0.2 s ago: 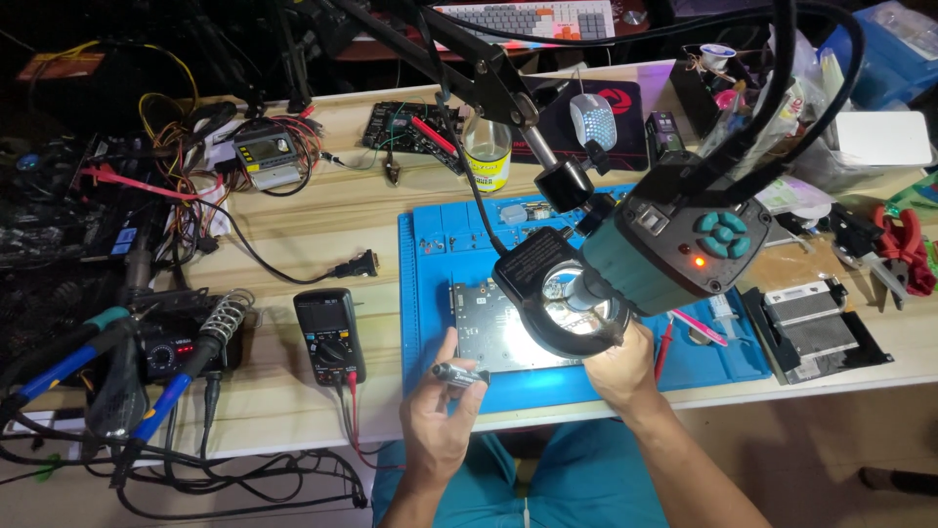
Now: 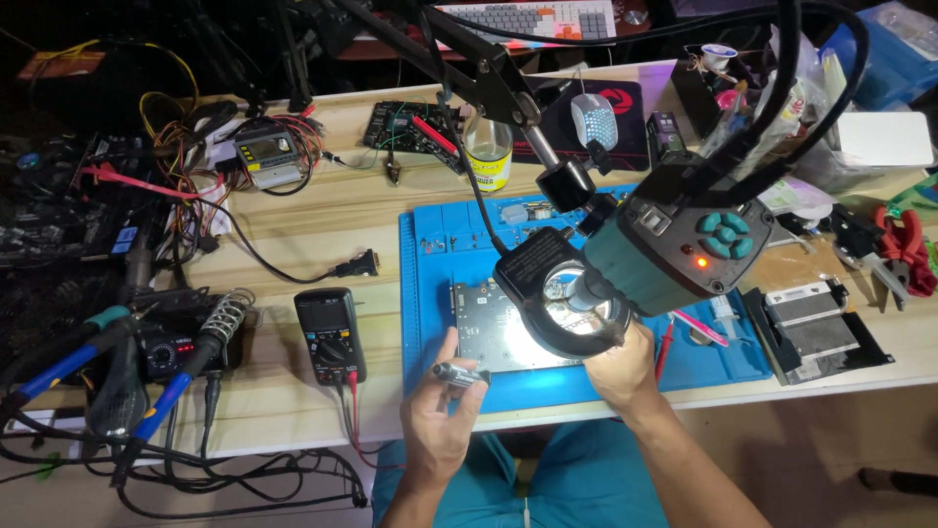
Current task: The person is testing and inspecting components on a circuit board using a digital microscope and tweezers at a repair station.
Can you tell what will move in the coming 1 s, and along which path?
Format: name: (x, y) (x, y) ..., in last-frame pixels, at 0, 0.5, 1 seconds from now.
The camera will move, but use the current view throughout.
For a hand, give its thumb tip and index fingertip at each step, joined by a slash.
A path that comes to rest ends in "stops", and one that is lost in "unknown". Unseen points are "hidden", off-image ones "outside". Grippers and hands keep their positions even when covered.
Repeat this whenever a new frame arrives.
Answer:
right hand: (580, 325)/(584, 317) (582, 326)/(587, 325) (612, 334)/(614, 336)

